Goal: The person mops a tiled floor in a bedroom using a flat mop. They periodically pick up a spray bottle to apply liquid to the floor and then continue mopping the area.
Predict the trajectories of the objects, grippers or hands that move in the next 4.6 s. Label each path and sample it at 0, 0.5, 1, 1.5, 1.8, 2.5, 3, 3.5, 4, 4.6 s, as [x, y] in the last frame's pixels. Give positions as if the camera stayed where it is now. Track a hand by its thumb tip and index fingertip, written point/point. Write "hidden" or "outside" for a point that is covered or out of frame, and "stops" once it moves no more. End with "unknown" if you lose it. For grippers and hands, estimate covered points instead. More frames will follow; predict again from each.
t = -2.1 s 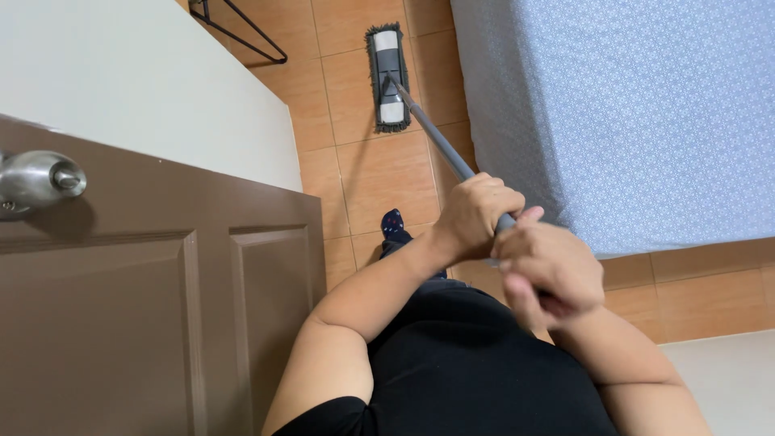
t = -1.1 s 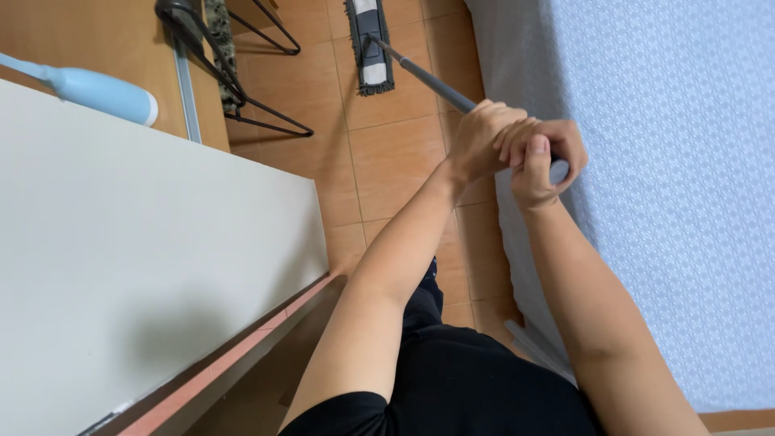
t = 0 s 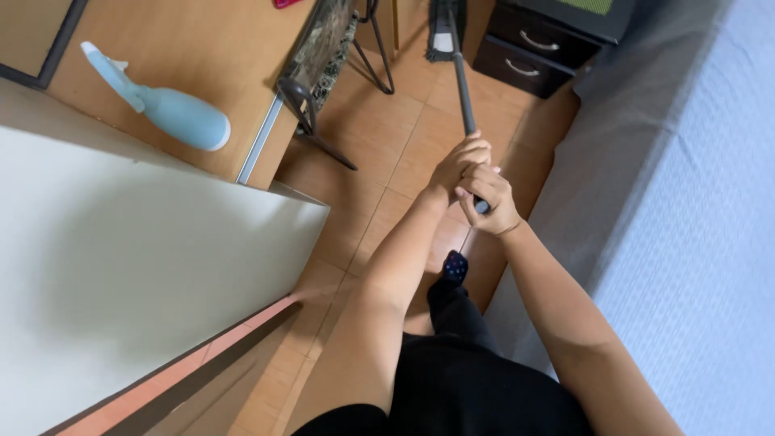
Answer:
grey flat mop: [459, 61] [505, 25] [517, 216] [478, 388] [477, 241] [475, 66] [470, 108] [422, 175] [490, 394] [468, 333]
left hand: [494, 167]/[481, 171] [550, 80]/[540, 86] [581, 247]/[549, 252] [529, 381]/[506, 401] [543, 259]/[522, 280] [561, 112]/[555, 114] [549, 118]/[541, 126] [489, 150]/[479, 157] [498, 393]/[497, 396] [416, 318]/[410, 311]
right hand: [459, 192]/[462, 194] [566, 83]/[560, 92] [578, 325]/[577, 327] outside [573, 410]/[582, 397] [638, 129]/[640, 133] [622, 147]/[621, 150] [538, 195]/[543, 201] outside outside

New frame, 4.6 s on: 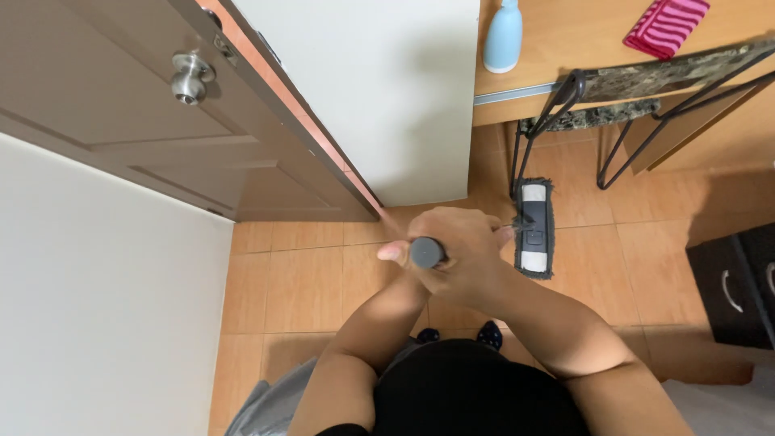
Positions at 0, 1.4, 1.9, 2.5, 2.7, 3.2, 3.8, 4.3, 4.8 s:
grey flat mop: [523, 228] [333, 291] [396, 236] [545, 187] [566, 169] [594, 131] [706, 190] [679, 272] [572, 277]
left hand: [488, 224]/[488, 221] [348, 311]/[338, 318] [430, 274]/[411, 273] [583, 231]/[566, 228] [597, 208]/[585, 203] [619, 166]/[603, 172] [720, 193]/[711, 201] [668, 270]/[666, 276] [583, 279]/[568, 279]
right hand: [382, 257]/[418, 255] [204, 359]/[224, 361] [324, 319]/[339, 323] [581, 262]/[586, 274] [634, 239]/[644, 255] outside/[774, 180] outside outside outside

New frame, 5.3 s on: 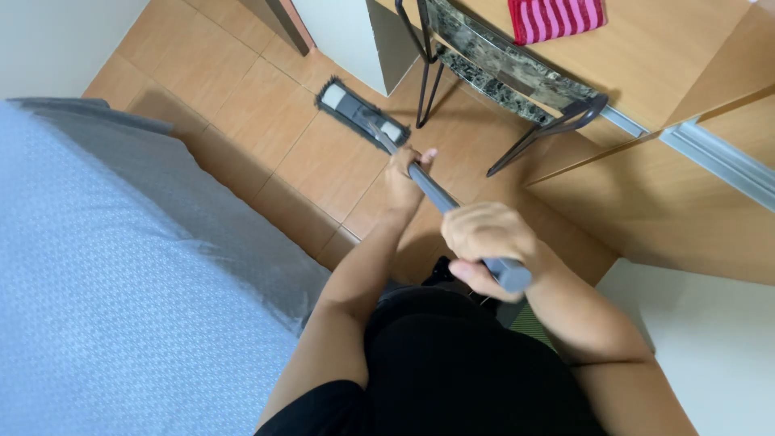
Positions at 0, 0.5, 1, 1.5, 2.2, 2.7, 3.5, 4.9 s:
grey flat mop: [389, 143] [391, 131] [370, 134] [339, 149] [319, 165] [246, 77] outside [252, 5]
left hand: [434, 154]/[420, 161] [442, 153]/[425, 153] [426, 156]/[416, 156] [409, 149]/[395, 151] [390, 177]/[379, 184] [332, 103]/[321, 110] [265, 28]/[256, 26] [335, 30]/[329, 37]
right hand: [455, 262]/[482, 263] [484, 233]/[502, 229] [470, 237]/[484, 236] [456, 205]/[468, 212] [420, 269]/[434, 268] [297, 102]/[312, 105] outside outside

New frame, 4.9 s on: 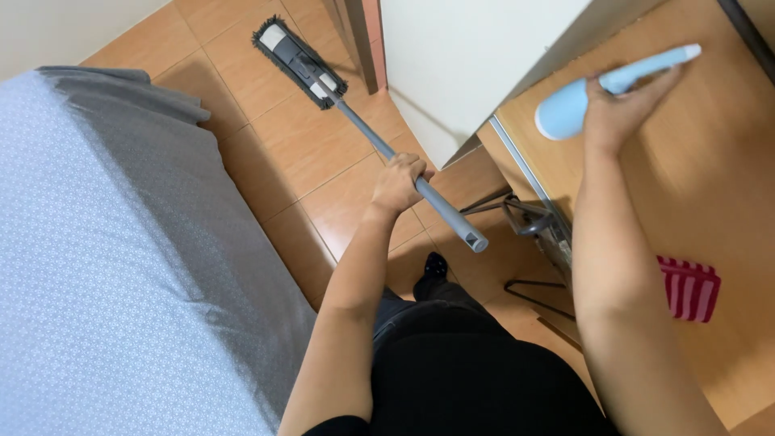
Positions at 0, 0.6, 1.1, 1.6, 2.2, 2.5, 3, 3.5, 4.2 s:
grey flat mop: [354, 117] [223, 87] [226, 87] [243, 78] [256, 82] [262, 88] stops
light blue spray bottle: [584, 102] [373, 167] [342, 175] [339, 148] [341, 144] [331, 138] [334, 146] [337, 150] [328, 139]
left hand: [428, 175]/[419, 178] [271, 133]/[262, 139] [260, 181]/[269, 172] [282, 178]/[289, 170] [301, 185]/[307, 179] [306, 190]/[313, 184] stops
right hand: [593, 80]/[688, 53] [362, 143]/[362, 109] [311, 143]/[308, 128] [311, 117]/[316, 112] [320, 111]/[324, 110] [311, 108]/[317, 105] [317, 121]/[322, 113] [318, 122]/[323, 118] [309, 113]/[314, 109]

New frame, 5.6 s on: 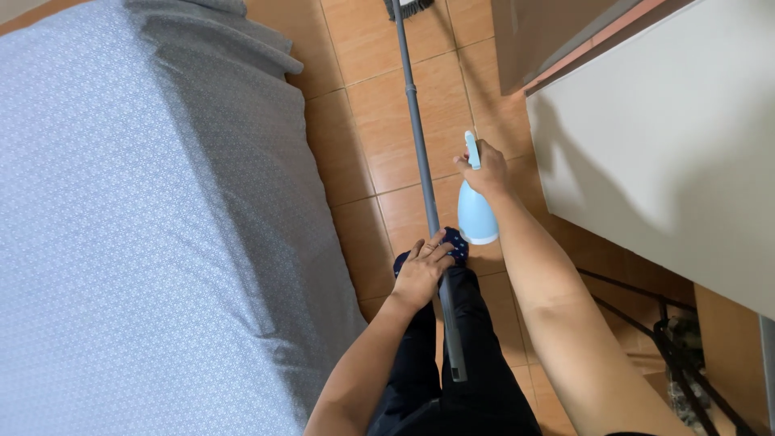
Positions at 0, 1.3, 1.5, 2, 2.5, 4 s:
grey flat mop: [414, 111] [482, 236] [489, 263] [554, 412] [578, 430] outside
light blue spray bottle: [476, 202] outside outside stops
left hand: [439, 269]/[450, 262] [513, 343]/[507, 326] [523, 355]/[514, 339] outside/[562, 413] outside outside
right hand: [456, 159]/[469, 154] outside outside outside outside outside

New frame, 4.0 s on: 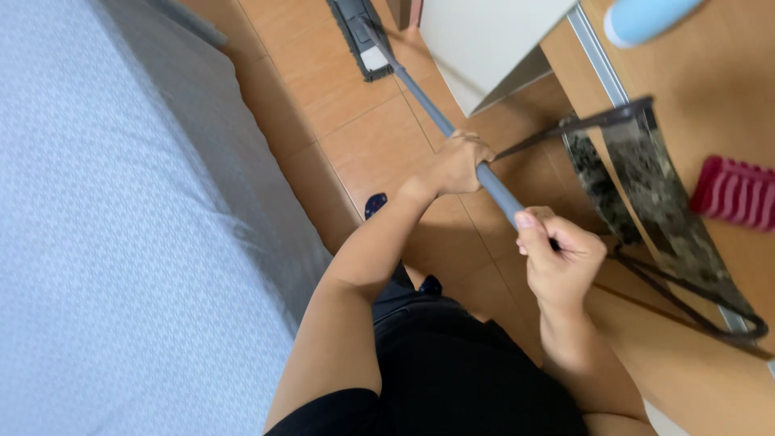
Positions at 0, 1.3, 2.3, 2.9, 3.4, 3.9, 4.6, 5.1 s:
grey flat mop: [406, 78] [425, 219] outside outside outside outside [194, 11] [330, 51]
left hand: [482, 174]/[478, 173] [508, 281]/[475, 277] outside outside outside outside [294, 85]/[281, 82] [430, 126]/[415, 123]
right hand: [523, 215]/[528, 244] outside/[534, 432] outside outside outside outside [281, 108]/[285, 109] [440, 168]/[441, 174]

